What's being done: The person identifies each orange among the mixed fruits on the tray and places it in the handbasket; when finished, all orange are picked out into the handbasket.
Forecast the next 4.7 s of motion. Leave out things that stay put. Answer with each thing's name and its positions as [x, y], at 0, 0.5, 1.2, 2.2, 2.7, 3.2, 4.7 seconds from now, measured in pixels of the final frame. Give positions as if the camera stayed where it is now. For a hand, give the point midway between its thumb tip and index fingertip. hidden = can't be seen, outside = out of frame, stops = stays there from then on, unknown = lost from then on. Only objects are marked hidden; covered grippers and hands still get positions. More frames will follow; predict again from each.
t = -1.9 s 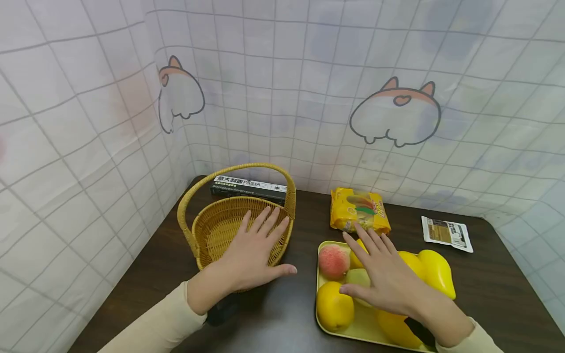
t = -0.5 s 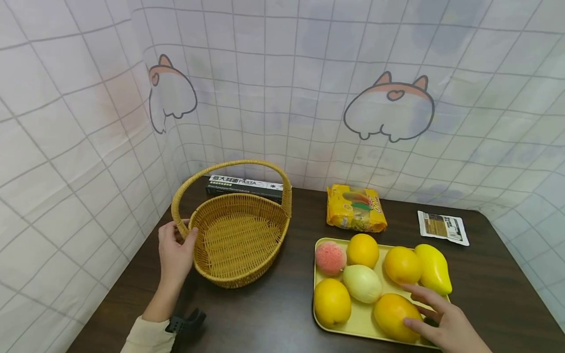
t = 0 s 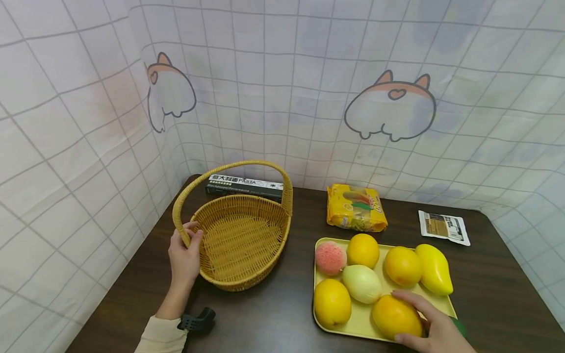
orange: [396, 318] [398, 317] [354, 279] [276, 266] [257, 253] [245, 253] [234, 269]
right hand: [387, 305] [388, 302] [350, 266] [272, 260] [254, 246] [241, 246] [230, 257]

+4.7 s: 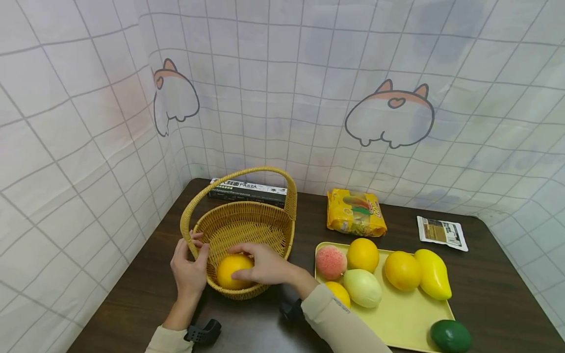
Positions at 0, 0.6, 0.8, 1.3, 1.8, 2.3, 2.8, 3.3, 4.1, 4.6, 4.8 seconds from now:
orange: [363, 256] [363, 256] [363, 256] [363, 256] [363, 256] [363, 256] [363, 256] [360, 254] [359, 254] [364, 246] [363, 240]
right hand: [232, 260] [248, 261] [261, 259] [295, 257] [324, 246] [354, 235] [357, 235] [353, 241] [353, 243] [359, 236] [358, 230]

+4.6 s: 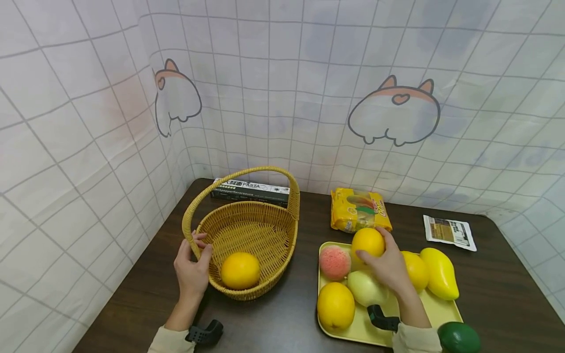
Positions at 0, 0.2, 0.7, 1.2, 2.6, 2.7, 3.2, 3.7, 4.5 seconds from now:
orange: [368, 246] [367, 240] [345, 237] [308, 249] [264, 247] [260, 246] [253, 235] [243, 230] [230, 241]
right hand: [363, 235] [363, 229] [340, 229] [303, 241] [261, 240] [258, 239] [253, 227] [243, 223] [231, 232]

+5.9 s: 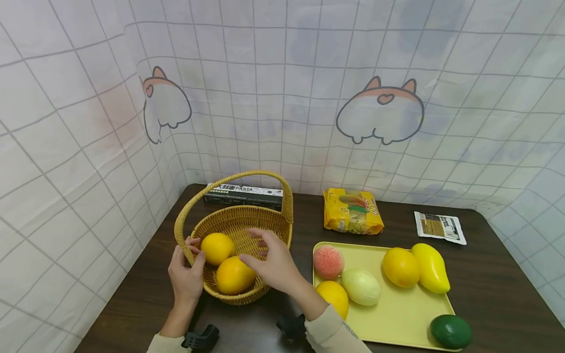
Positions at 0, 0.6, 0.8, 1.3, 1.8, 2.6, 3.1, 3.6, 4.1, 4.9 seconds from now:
orange: [401, 268] [401, 268] [401, 268] [401, 268] [401, 268] [401, 268] [398, 268] [390, 266] [384, 266] [375, 251]
right hand: [245, 240] [276, 247] [288, 246] [321, 238] [359, 231] [400, 237] [395, 249] [385, 251] [377, 251] [368, 236]

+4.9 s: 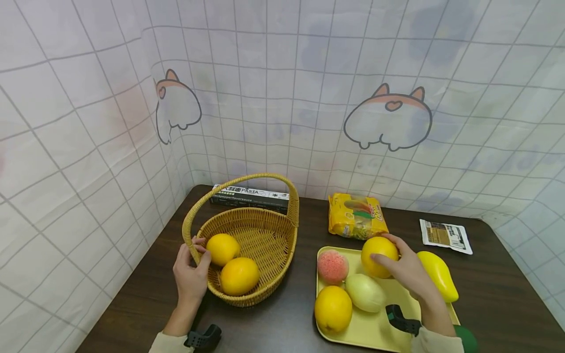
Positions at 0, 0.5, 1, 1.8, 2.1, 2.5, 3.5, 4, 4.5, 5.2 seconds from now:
orange: [380, 257] [351, 250] [324, 252] [292, 251] [273, 250] [263, 250] [261, 242] [271, 235] stops
right hand: [373, 241] [347, 235] [319, 240] [286, 238] [268, 239] [259, 238] [259, 231] [258, 232] [260, 242] [285, 261]

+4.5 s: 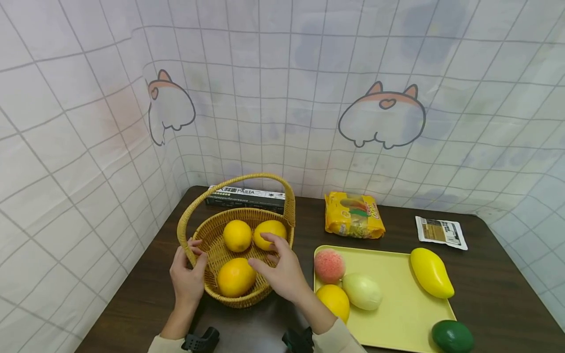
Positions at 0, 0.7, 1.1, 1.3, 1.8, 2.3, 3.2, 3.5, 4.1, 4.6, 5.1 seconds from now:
orange: [333, 303] [333, 303] [333, 303] [333, 303] [333, 303] [323, 310] [325, 312] [321, 307] [318, 300] [305, 291] [287, 276]
right hand: [256, 243] [281, 261] [301, 264] [312, 265] [327, 274] [322, 289] [321, 298] [320, 294] [319, 283] [310, 273] [293, 258]

